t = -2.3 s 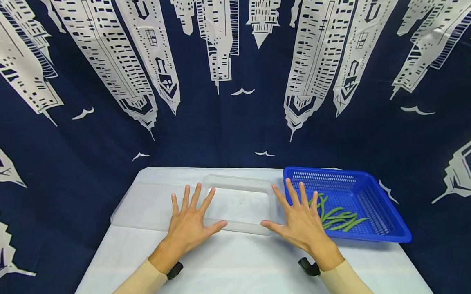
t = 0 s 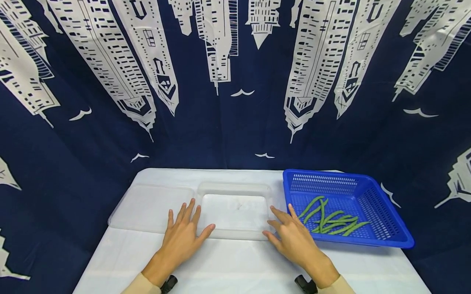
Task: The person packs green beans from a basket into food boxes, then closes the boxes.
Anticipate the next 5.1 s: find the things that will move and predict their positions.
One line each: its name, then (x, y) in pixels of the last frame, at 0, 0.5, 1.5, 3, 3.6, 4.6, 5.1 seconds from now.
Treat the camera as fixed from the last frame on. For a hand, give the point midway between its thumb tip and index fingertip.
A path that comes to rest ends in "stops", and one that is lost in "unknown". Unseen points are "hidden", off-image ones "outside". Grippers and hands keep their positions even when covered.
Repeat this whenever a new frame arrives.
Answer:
green bean: (311, 205) (311, 205) (311, 205) (305, 205) (306, 194) (268, 184) (247, 187)
left hand: (212, 216) (219, 202) (218, 202) (216, 196) (212, 196) stops
right hand: (271, 228) (272, 225) (304, 199) (313, 208) (311, 195) (277, 185) (254, 187)

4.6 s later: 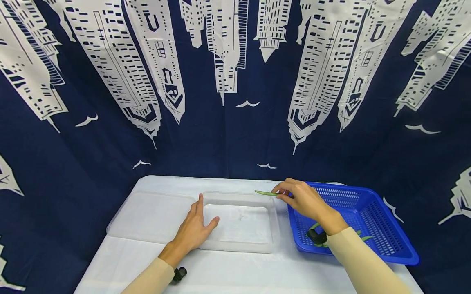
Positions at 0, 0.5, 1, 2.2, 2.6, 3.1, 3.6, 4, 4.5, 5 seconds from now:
green bean: (274, 194) (251, 197) (240, 200) (239, 212) stops
right hand: (280, 195) (257, 197) (245, 200) (247, 195) (261, 194) (287, 194) (311, 206) (327, 221) (329, 227) (331, 223)

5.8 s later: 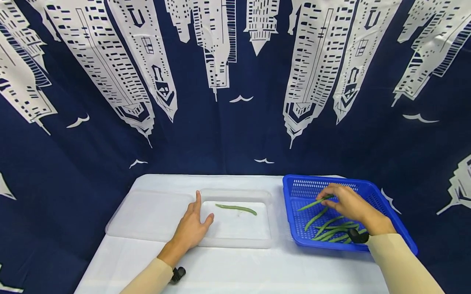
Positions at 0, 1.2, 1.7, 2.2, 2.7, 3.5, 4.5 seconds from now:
green bean: (315, 203) (277, 194) (263, 196) (250, 200) (238, 202) (232, 200) (237, 206)
right hand: (324, 203) (291, 198) (277, 201) (264, 204) (251, 206) (243, 202) (244, 197)

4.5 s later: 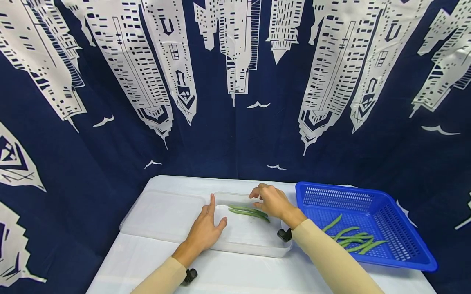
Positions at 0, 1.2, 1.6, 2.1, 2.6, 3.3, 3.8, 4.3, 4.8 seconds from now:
green bean: (332, 225) (332, 225) (332, 225) (332, 225) (332, 225) (349, 232) (344, 232) (339, 228) (339, 220)
right hand: (257, 202) (280, 195) (296, 195) (317, 205) (329, 219) (336, 228) (337, 227) (337, 223) (335, 215)

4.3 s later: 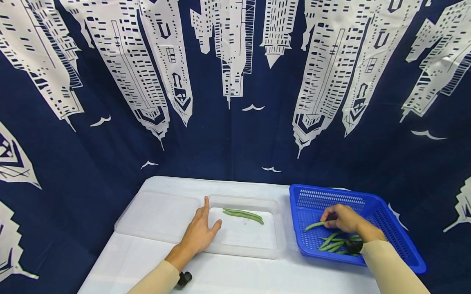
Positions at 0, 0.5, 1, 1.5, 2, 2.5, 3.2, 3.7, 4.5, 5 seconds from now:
green bean: (322, 224) (319, 214) (310, 210) (290, 214) (271, 214) (256, 214) (242, 209) (240, 208) (241, 227) (241, 227)
right hand: (330, 224) (328, 216) (319, 212) (302, 215) (284, 217) (269, 216) (254, 211) (249, 210) (250, 207) (258, 203)

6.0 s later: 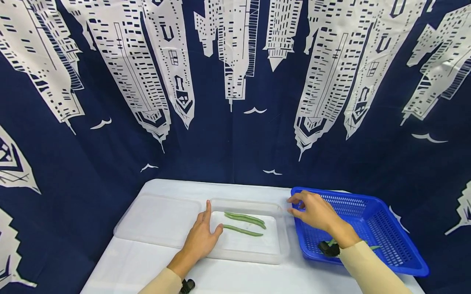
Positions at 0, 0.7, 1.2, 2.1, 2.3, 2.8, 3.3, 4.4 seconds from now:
green bean: (338, 238) (338, 238) (338, 238) (335, 237) (335, 237) (335, 238) (336, 234) (325, 220)
right hand: (293, 207) (333, 228) (341, 237) (342, 239) (342, 239) (343, 238) (343, 235) (327, 221)

